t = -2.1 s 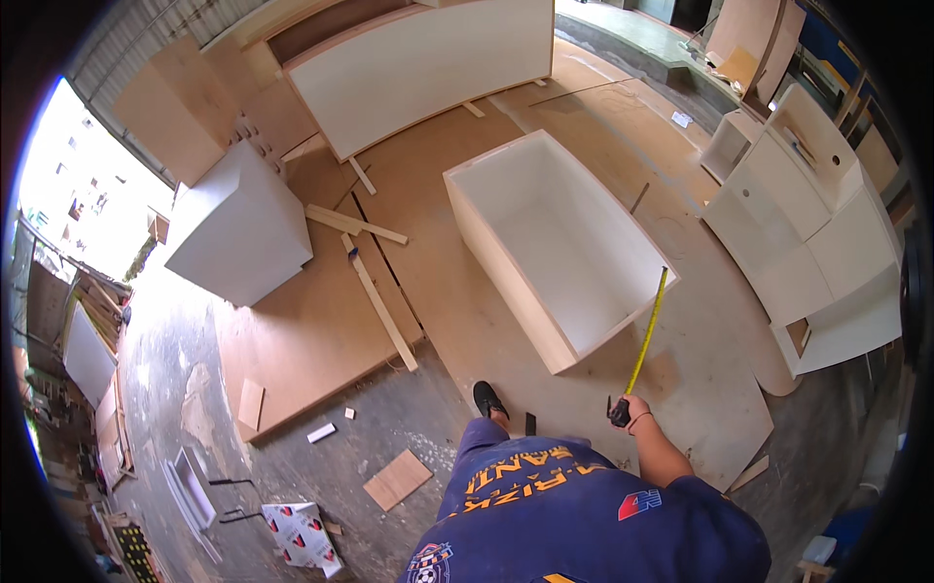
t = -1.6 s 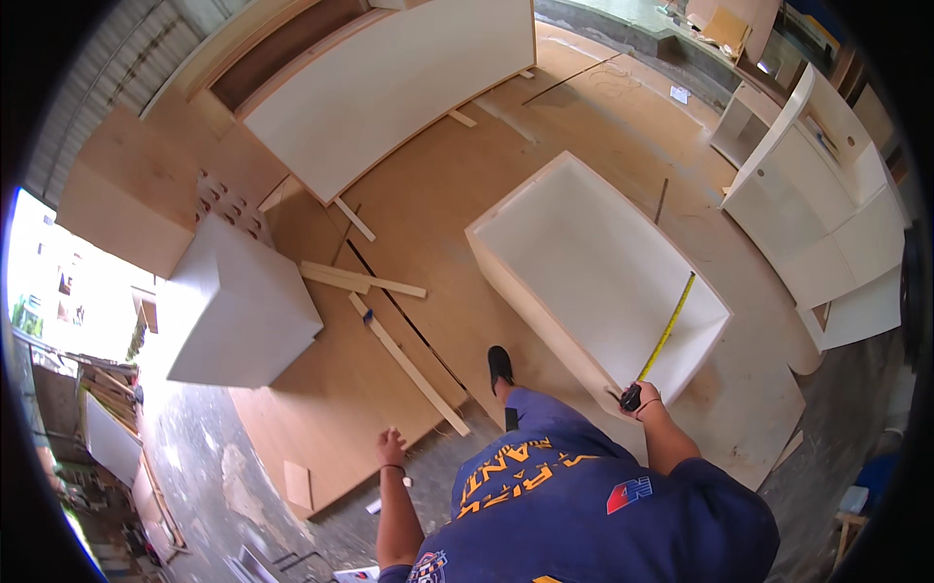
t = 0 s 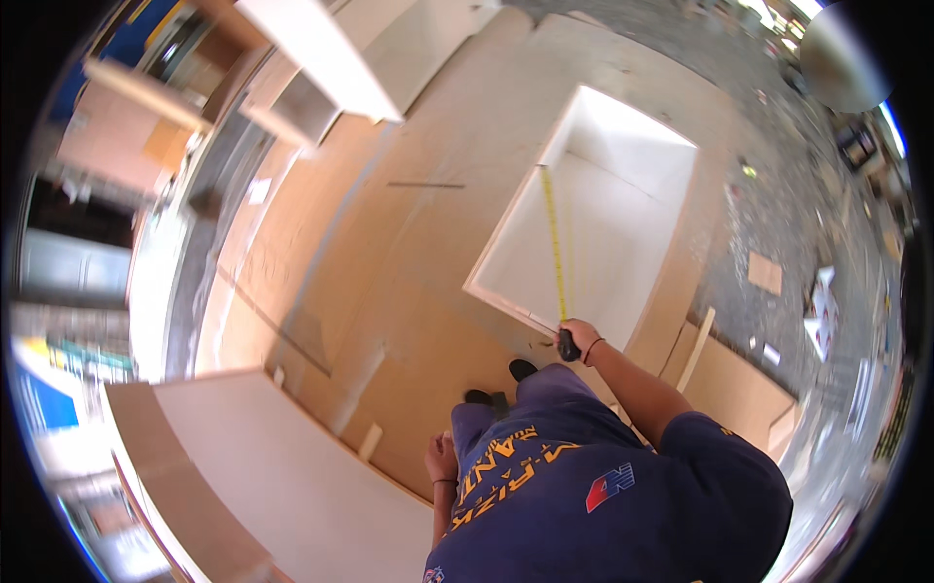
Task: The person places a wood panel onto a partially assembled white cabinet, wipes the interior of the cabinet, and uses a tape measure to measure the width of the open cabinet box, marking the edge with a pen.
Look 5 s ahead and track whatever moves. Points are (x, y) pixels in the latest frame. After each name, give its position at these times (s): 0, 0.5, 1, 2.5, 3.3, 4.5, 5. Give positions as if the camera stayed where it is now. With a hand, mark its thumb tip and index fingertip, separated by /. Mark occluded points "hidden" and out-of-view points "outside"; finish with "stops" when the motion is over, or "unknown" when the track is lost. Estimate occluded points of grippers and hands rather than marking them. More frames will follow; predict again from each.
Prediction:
black tape measure with yellow blade: (568, 344) (487, 390) (501, 468) (575, 386) (564, 389) (504, 365) (478, 352)
left hand: (446, 434)/(446, 437) (515, 305)/(517, 318) (598, 219)/(597, 229) (567, 354)/(584, 344) (557, 360)/(579, 351) (508, 343)/(510, 353) (485, 330)/(485, 341)
right hand: (561, 325)/(558, 329) (495, 369)/(488, 373) (482, 467)/(478, 469) (588, 371)/(579, 374) (578, 375)/(569, 379) (517, 356)/(521, 356) (546, 352)/(566, 343)

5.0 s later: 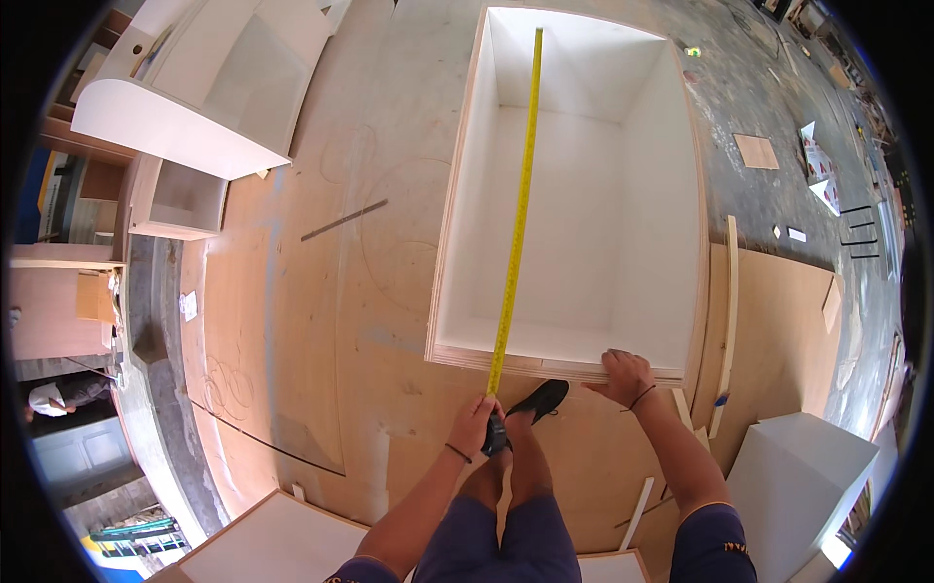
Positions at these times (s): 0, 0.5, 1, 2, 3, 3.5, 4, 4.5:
black tape measure with yellow blade: (495, 433) (495, 414) (487, 404) (486, 463) (484, 444) (488, 444) (487, 443) (479, 445)
left hand: (490, 399)/(497, 413) (489, 377)/(497, 390) (485, 368)/(492, 381) (483, 433)/(491, 438) (479, 415)/(489, 421) stops
right hand: (587, 386)/(607, 359) (582, 387)/(606, 374) (582, 388)/(604, 373) (530, 303)/(528, 315) (505, 281)/(511, 294) (571, 390)/(581, 347) (577, 386)/(587, 367) (576, 385)/(586, 366)

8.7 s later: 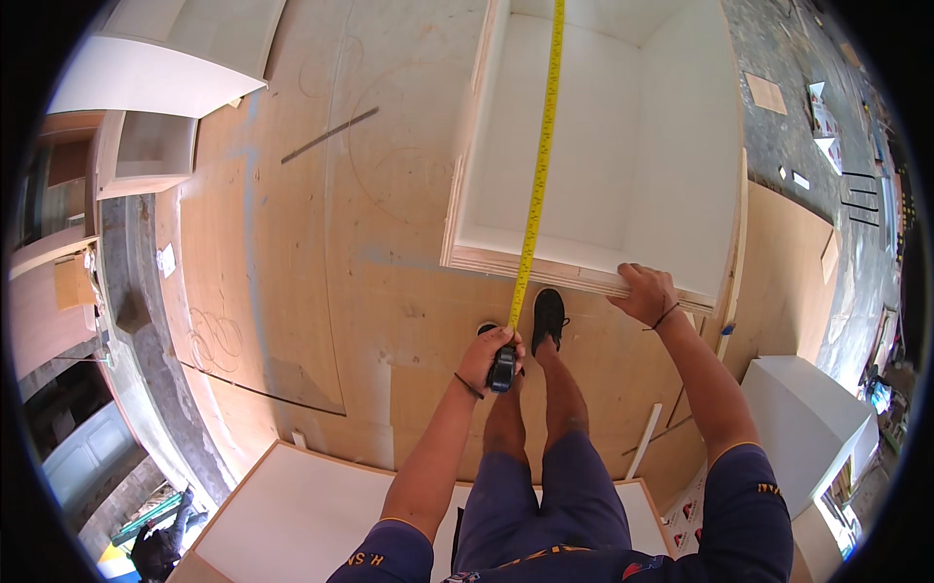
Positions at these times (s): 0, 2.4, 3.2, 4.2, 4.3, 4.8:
black tape measure with yellow blade: (502, 367) (481, 519) (524, 394) (505, 371) (501, 369) (492, 371)
left hand: (508, 328)/(517, 339) (482, 488)/(496, 487) (520, 357)/(530, 367) (499, 335)/(510, 343) stops

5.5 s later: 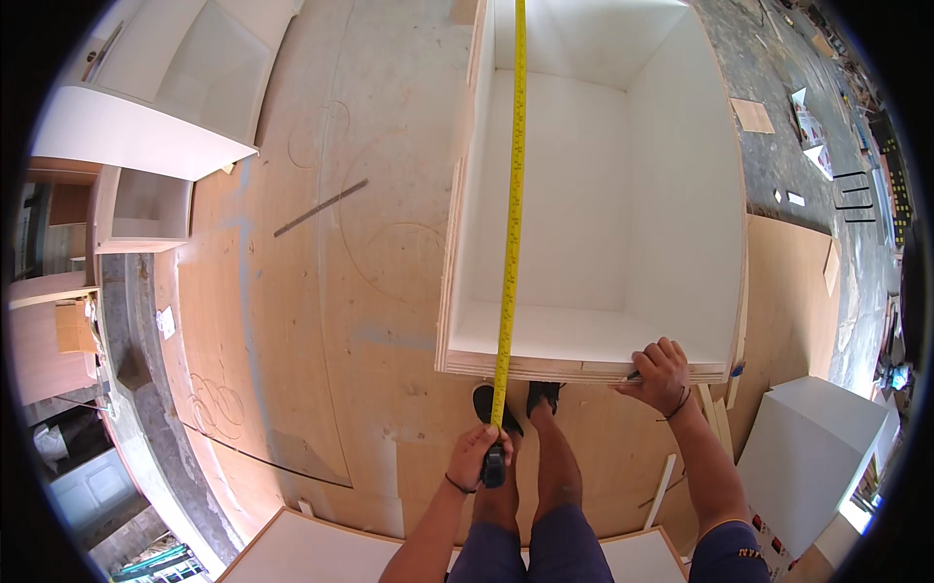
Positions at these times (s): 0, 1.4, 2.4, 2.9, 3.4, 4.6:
black tape measure with yellow blade: (493, 465) (491, 464) (489, 465) (489, 464) (489, 463) (540, 429)
dark pen: (632, 377) (635, 375) (636, 376) (635, 376) (635, 375) (668, 403)
left hand: (493, 429)/(503, 436) (493, 427)/(504, 437) (494, 426)/(503, 438) (493, 426)/(504, 437) (492, 425)/(504, 436) (531, 398)/(544, 399)
right hand: (616, 387)/(641, 363) (617, 385)/(642, 361) (615, 386)/(643, 361) (616, 387)/(644, 361) (616, 384)/(643, 360) (663, 411)/(674, 385)

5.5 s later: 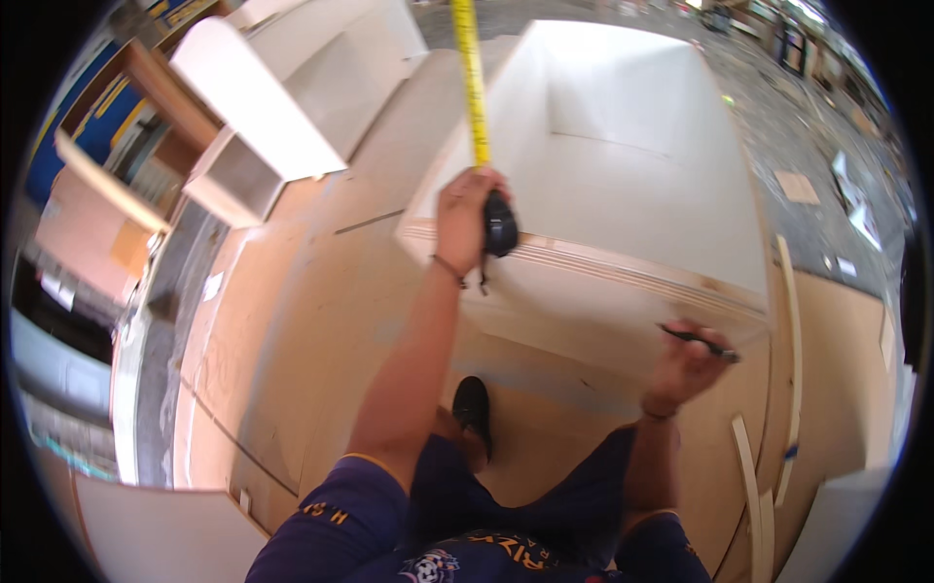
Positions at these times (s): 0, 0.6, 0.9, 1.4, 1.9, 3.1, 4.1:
dark pen: (699, 343) (642, 351) (636, 356) (654, 358) (652, 356) (661, 355) (630, 360)
right hand: (696, 346)/(699, 339) (636, 326)/(642, 320) (632, 330)/(637, 324) (647, 331)/(654, 326) (646, 331)/(653, 324) (654, 331)/(661, 328) (622, 337)/(627, 333)

